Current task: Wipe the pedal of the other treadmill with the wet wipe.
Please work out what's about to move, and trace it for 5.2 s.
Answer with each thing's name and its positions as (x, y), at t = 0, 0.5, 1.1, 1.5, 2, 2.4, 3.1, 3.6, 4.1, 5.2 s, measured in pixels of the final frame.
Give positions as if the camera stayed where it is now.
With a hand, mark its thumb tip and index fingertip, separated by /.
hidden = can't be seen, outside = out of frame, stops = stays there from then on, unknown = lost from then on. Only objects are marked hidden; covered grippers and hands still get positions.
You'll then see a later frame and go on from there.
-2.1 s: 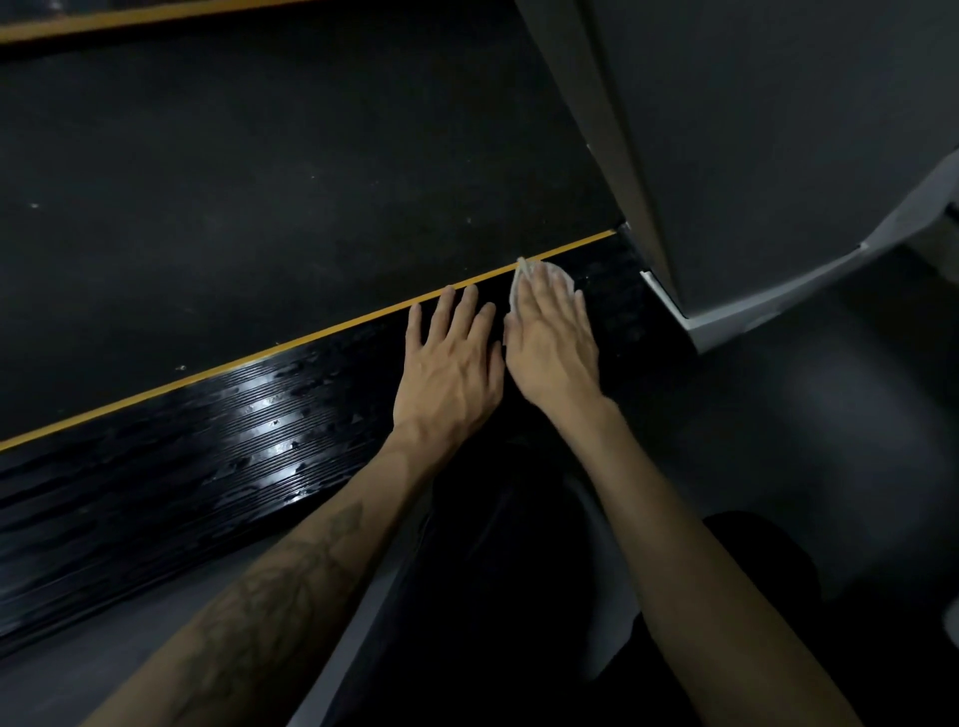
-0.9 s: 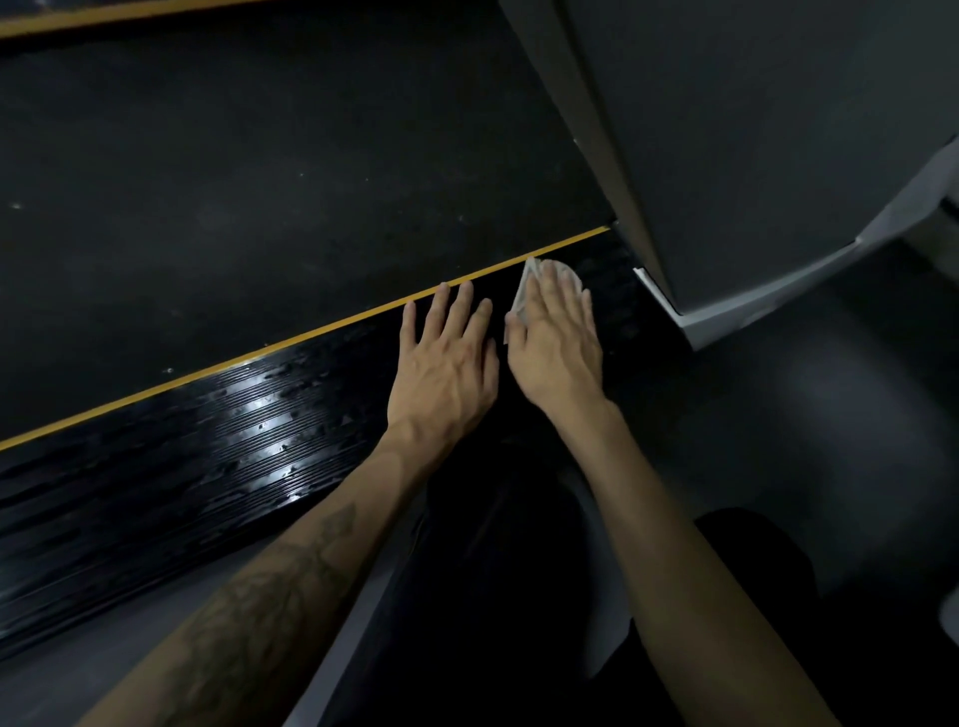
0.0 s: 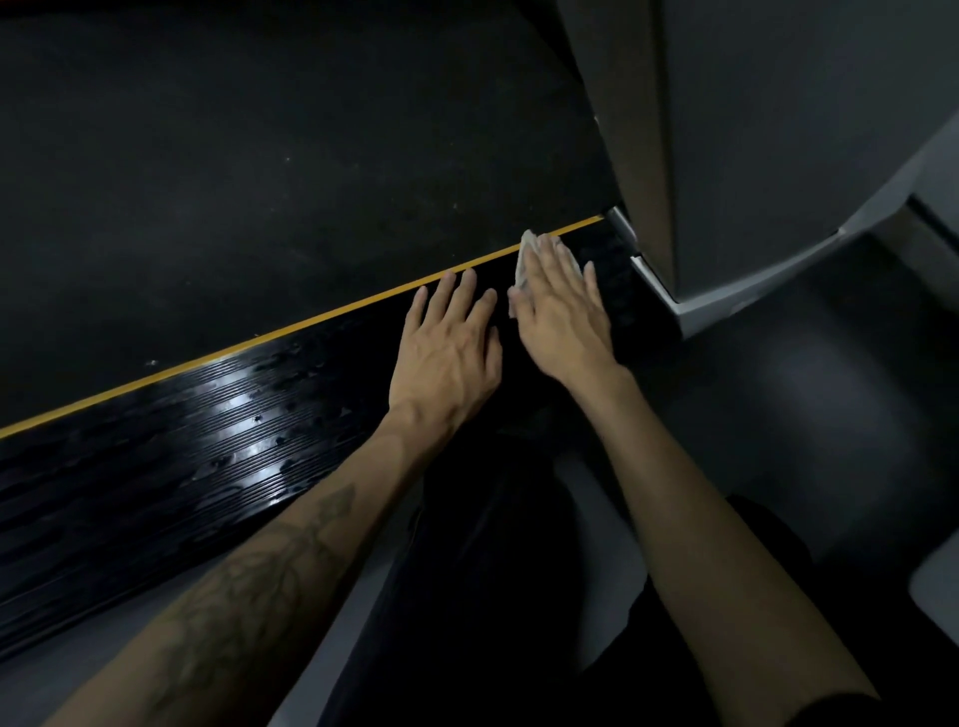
white wet wipe: (542, 262) (553, 262) (563, 292) (564, 289) (571, 278) (570, 283) (576, 309) (586, 305) (605, 308) (609, 297)
left hand: (492, 327)/(485, 288) (500, 329)/(483, 295) (501, 324)/(486, 293) (505, 326)/(490, 287) (509, 331)/(494, 288) (510, 331)/(499, 289) stops
right hand: (520, 285)/(537, 240) (535, 286)/(558, 241) (526, 314)/(563, 271) (532, 312)/(563, 269) (540, 299)/(565, 258) (542, 308)/(572, 265) (539, 334)/(576, 291) (549, 329)/(583, 290) (574, 330)/(607, 291) (586, 319)/(616, 279)

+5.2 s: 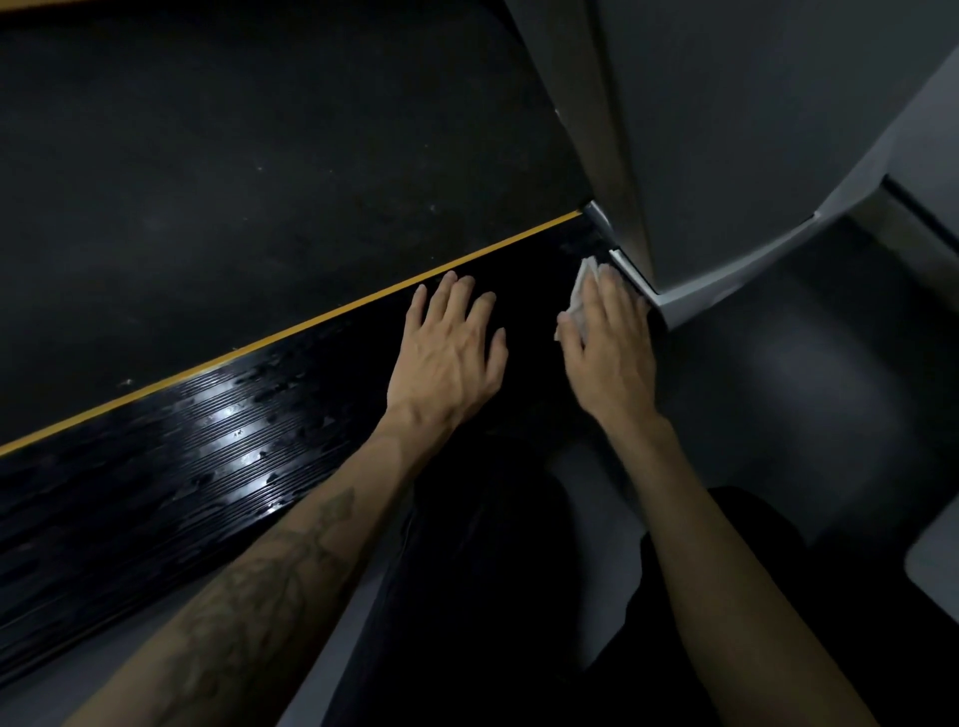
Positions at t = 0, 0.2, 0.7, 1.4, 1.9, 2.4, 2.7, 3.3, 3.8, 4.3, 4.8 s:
white wet wipe: (590, 291) (582, 311) (584, 286) (580, 289) (578, 266) (560, 277) (570, 267) (570, 244) (571, 242) (544, 261) (569, 237)
right hand: (568, 314)/(597, 272) (553, 334)/(590, 297) (553, 313)/(587, 272) (546, 309)/(578, 270) (550, 285)/(586, 248) (527, 292)/(571, 254) (535, 282)/(582, 250) (538, 261)/(576, 225) (543, 261)/(572, 228) (533, 291)/(544, 249) (536, 265)/(571, 226)

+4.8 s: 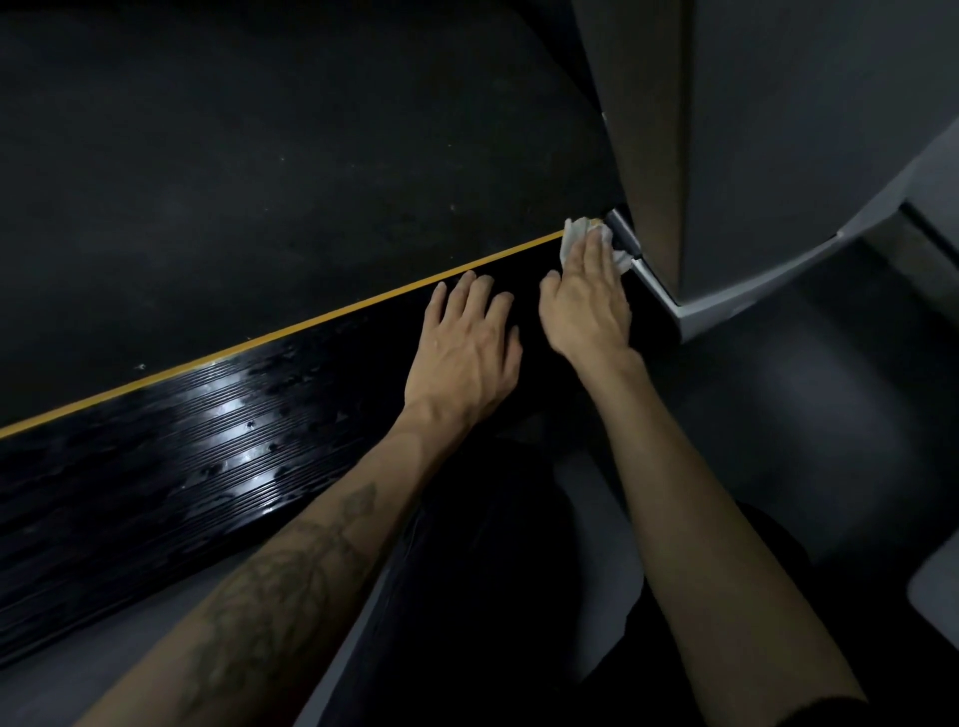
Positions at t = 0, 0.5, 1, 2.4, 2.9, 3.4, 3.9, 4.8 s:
white wet wipe: (590, 244) (589, 254) (599, 234) (618, 301) (582, 322) (582, 331) (719, 427) hidden
left hand: (511, 328)/(501, 299) (512, 330)/(500, 299) (514, 329)/(502, 298) (524, 335)/(515, 305) (533, 348)/(526, 317) (553, 367)/(536, 324) (700, 461)/(652, 411) unknown
right hand: (556, 271)/(592, 234) (551, 277)/(595, 241) (547, 248)/(596, 220) (604, 328)/(618, 296) (608, 337)/(591, 323) (611, 346)/(595, 334) (745, 462)/(737, 449) unknown

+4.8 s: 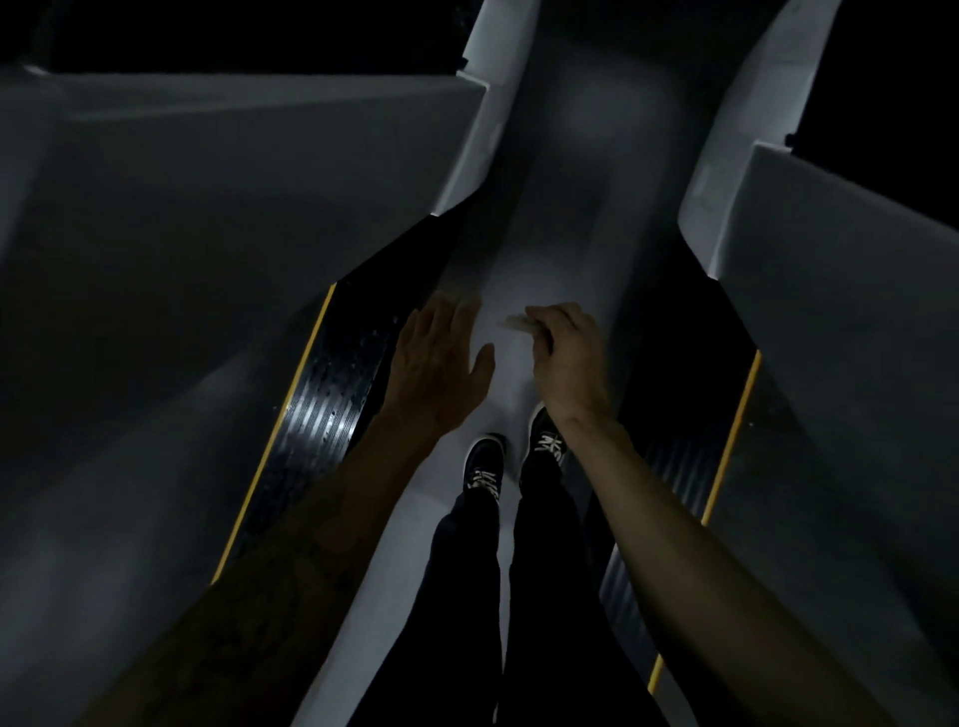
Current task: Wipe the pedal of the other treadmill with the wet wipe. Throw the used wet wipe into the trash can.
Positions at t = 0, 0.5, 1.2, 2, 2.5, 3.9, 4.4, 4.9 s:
white wet wipe: (521, 324) (546, 384) (465, 508) (411, 704) outside outside outside outside
left hand: (491, 349)/(470, 307) (505, 441)/(475, 377) (416, 576)/(393, 469) outside/(329, 658) outside outside outside outside
right hand: (542, 333)/(534, 312) (580, 398)/(566, 369) (501, 526)/(484, 493) outside/(428, 683) outside outside outside outside

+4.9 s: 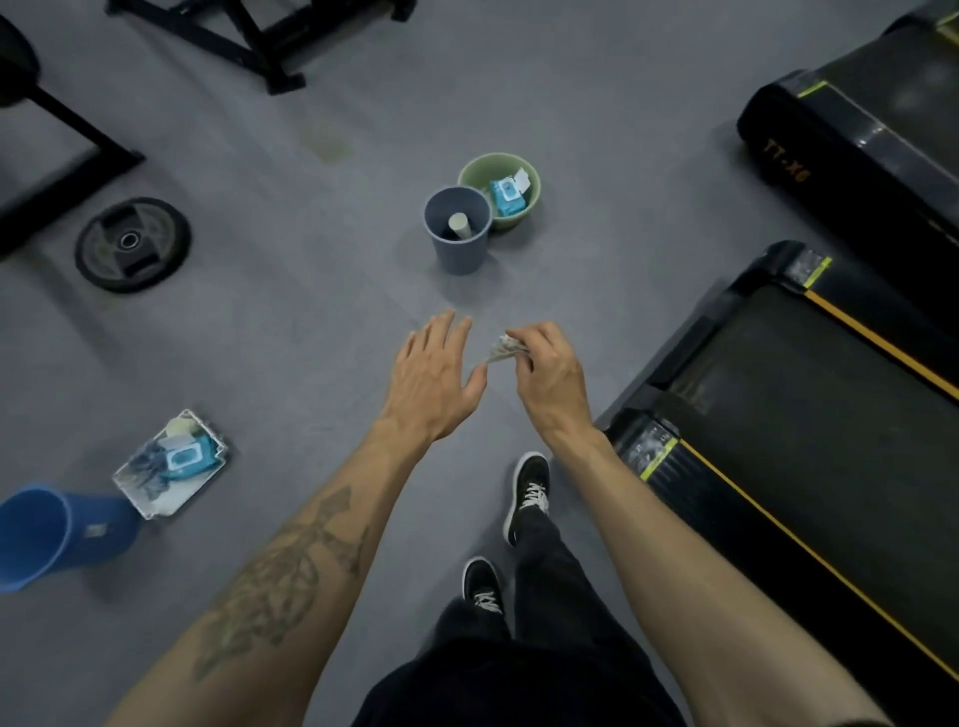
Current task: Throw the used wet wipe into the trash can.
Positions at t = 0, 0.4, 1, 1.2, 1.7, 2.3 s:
white wet wipe: (505, 349) (474, 231) (450, 104) (447, 84) (455, 105) (454, 209)
left hand: (479, 368)/(460, 323) (461, 240)/(439, 208) (430, 100)/(413, 95) (427, 76)/(412, 75) (443, 98)/(430, 96) (447, 208)/(440, 196)
right hand: (524, 353)/(513, 336) (493, 238)/(479, 220) (466, 108)/(456, 95) (464, 88)/(454, 73) (468, 108)/(459, 96) (458, 210)/(453, 205)

